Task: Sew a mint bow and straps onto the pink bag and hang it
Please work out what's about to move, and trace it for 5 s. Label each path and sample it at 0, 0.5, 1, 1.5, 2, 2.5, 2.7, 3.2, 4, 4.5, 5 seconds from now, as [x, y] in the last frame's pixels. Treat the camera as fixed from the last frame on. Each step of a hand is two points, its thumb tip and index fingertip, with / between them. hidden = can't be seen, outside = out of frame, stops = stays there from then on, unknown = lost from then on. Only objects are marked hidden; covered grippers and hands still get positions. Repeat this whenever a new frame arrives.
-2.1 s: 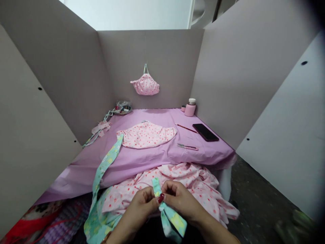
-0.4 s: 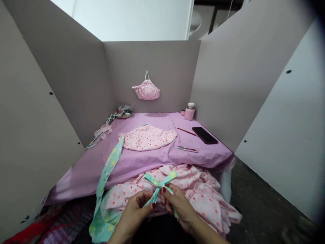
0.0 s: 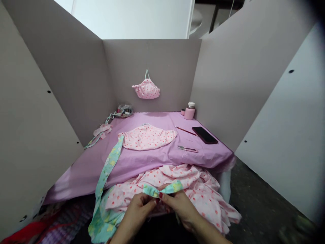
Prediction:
mint fabric bow: [160, 192] [167, 187] [166, 188] [162, 191] [158, 189] [158, 190] [157, 191] [158, 191] [141, 184] [161, 192] [169, 185]
left hand: [160, 198]/[161, 202] [161, 202]/[160, 203] [153, 213]/[153, 196] [159, 199]/[157, 207] [158, 198]/[157, 202] [161, 197]/[161, 195] [158, 195]/[161, 192] [161, 197]/[163, 197] [144, 184]/[142, 198] [163, 192]/[162, 200] [153, 200]/[152, 213]
right hand: [159, 194]/[158, 193] [164, 183]/[165, 195] [163, 184]/[165, 196] [156, 202]/[156, 192] [157, 202]/[158, 192] [157, 203]/[159, 190] [158, 202]/[161, 190] [156, 203]/[159, 191] [168, 203]/[172, 209] [163, 195]/[156, 189] [168, 181]/[167, 187]

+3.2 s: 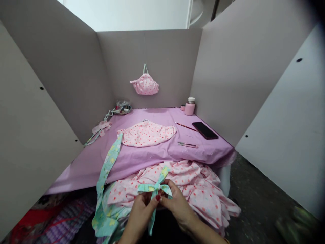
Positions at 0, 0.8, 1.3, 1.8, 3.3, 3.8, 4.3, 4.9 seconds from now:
mint fabric bow: [157, 187] [140, 180] [160, 188] [168, 181] [146, 134] [148, 128] stops
left hand: [160, 193]/[162, 193] [143, 180]/[142, 194] [162, 188]/[161, 195] [152, 196]/[152, 208] [145, 133]/[146, 135] [146, 129]/[146, 130] [143, 130]/[146, 130] [143, 133]/[147, 135]
right hand: [155, 199]/[159, 187] [168, 199]/[171, 204] [162, 191]/[155, 186] [167, 177]/[166, 183] [164, 174]/[162, 181] unknown

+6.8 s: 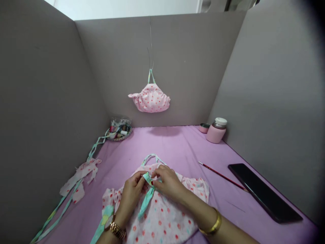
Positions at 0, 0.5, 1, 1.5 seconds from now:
left hand: [146, 175]/[150, 173] [142, 179]/[145, 170] [147, 176]/[145, 168] [153, 181]/[148, 170]
right hand: [155, 181]/[153, 179] [162, 174]/[159, 173] [166, 177]/[164, 176] [155, 186]/[157, 192]

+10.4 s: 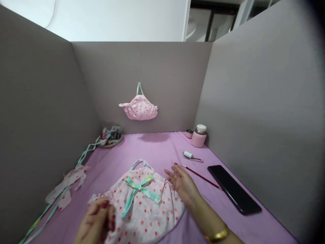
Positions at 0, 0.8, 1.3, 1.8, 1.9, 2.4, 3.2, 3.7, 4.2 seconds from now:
sewing needle: [208, 198] [208, 198] [208, 198] [208, 198] [208, 198] hidden hidden [159, 175] [141, 169]
length of white thread: hidden [157, 213] [162, 216] [170, 215] [168, 214] [250, 184] [255, 194] [168, 172] hidden
left hand: [112, 204]/[108, 205] [153, 211]/[156, 215] [156, 216]/[160, 221] [166, 215]/[166, 216] [165, 214]/[166, 218] [201, 198]/[206, 198] [211, 206]/[212, 212] [159, 176]/[159, 181] [141, 172]/[142, 176]
right hand: [174, 163]/[174, 162] [162, 213]/[158, 201] [164, 217]/[155, 221] [170, 213]/[166, 226] [170, 214]/[167, 227] [252, 186]/[246, 186] [273, 173]/[271, 176] [170, 168]/[170, 173] [167, 189]/[169, 198]

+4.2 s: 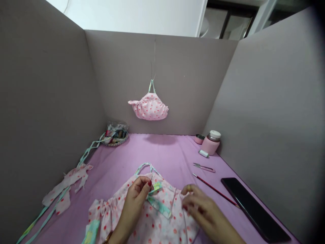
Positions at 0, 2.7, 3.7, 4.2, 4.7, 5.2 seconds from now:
sewing needle: [151, 178] [172, 154] [176, 152] stops
left hand: [152, 182]/[152, 187] [173, 161]/[174, 163] [177, 159]/[179, 162] stops
right hand: [186, 209]/[189, 221] [183, 157]/[177, 159] [183, 155]/[178, 162] [184, 155]/[179, 162] [183, 154]/[178, 161] [183, 154]/[177, 157]

